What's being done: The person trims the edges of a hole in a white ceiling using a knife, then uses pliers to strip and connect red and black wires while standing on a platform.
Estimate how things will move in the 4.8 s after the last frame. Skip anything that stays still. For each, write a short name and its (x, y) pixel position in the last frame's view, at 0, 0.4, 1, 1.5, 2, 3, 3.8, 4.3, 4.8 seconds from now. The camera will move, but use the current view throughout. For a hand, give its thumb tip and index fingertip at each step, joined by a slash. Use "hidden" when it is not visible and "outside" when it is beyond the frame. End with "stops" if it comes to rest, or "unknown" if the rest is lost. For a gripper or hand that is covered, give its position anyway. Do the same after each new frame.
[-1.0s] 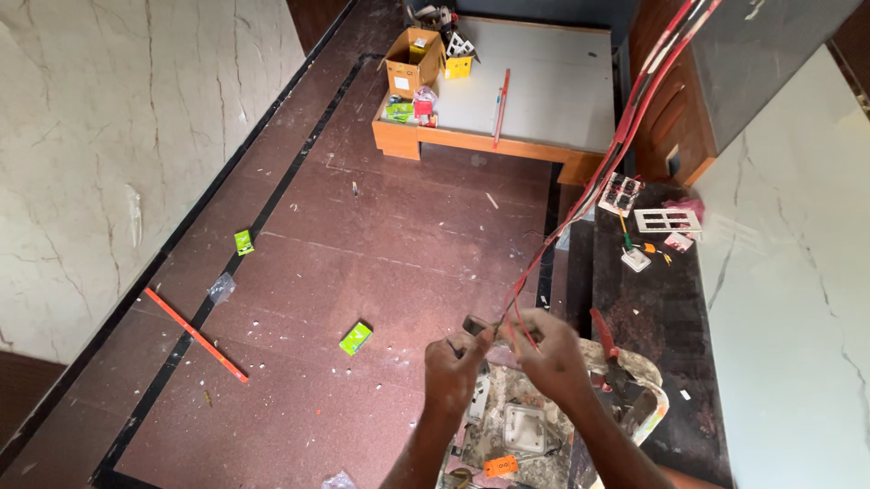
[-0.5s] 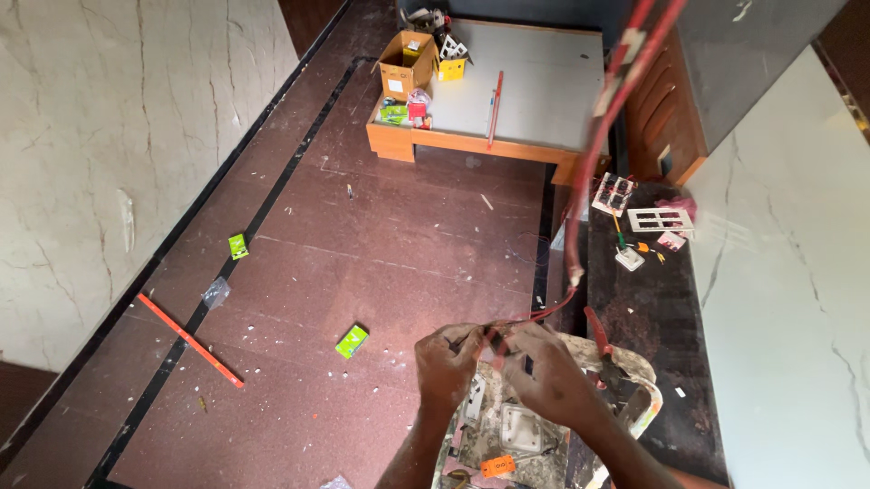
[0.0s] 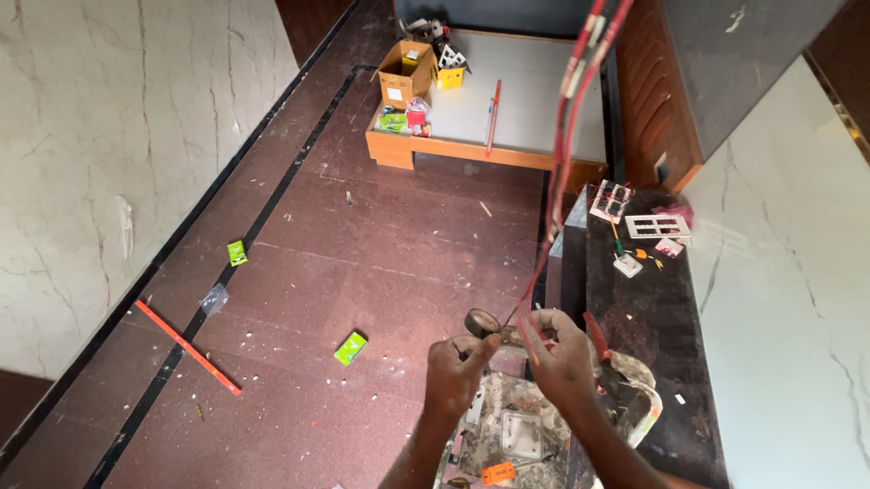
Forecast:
red and black wire bundle: (555, 217) (523, 216) (570, 217) (601, 250) (532, 218) (542, 221) (491, 223) (495, 210) (538, 218)
black electrical tape roll: (480, 323) (500, 330) (481, 311) (497, 338) (483, 314) (503, 332) (522, 340) (533, 345) (527, 346)
left hand: (495, 340)/(480, 371) (481, 327)/(468, 353) (481, 320)/(469, 352) (484, 327)/(482, 322) (483, 324)/(479, 351) (486, 323)/(482, 349) (471, 331)/(473, 338) (458, 298)/(463, 328) (438, 309)/(466, 315)
right hand: (516, 323)/(520, 325) (519, 340)/(509, 328) (504, 327)/(507, 322) (504, 343)/(506, 347) (493, 349)/(501, 333) (501, 349)/(503, 305) (474, 355)/(482, 362) (514, 360)/(534, 333) (501, 345)/(505, 335)

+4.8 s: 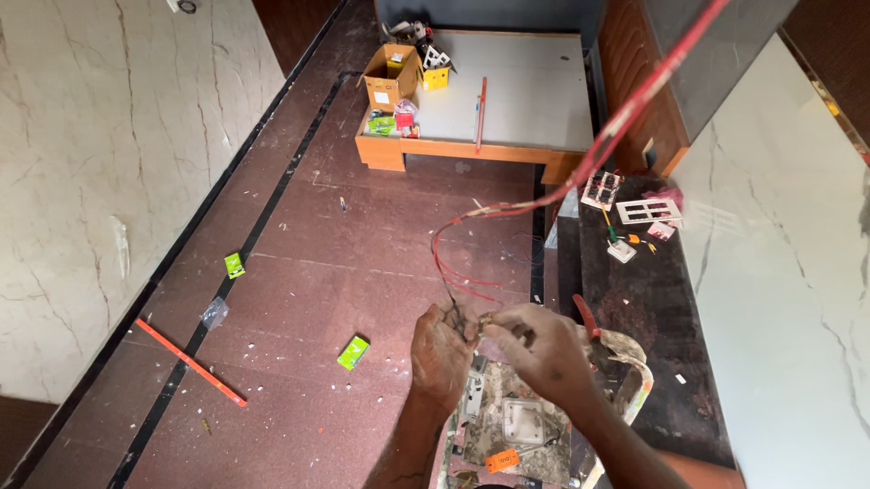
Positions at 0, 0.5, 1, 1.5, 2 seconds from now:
red and black wire bundle: (523, 206) (523, 196) (527, 202) (490, 192) (543, 202)
black electrical tape roll: (522, 333) (508, 335) (495, 337) (482, 340) hidden
left hand: (431, 302)/(459, 306) (445, 307)/(486, 294) (454, 311)/(472, 314) (441, 304)/(457, 312) (477, 326)/(478, 325)
right hand: (495, 333)/(500, 324) (467, 323)/(470, 321) (483, 331)/(481, 336) (498, 338)/(497, 342) (497, 332)/(490, 338)

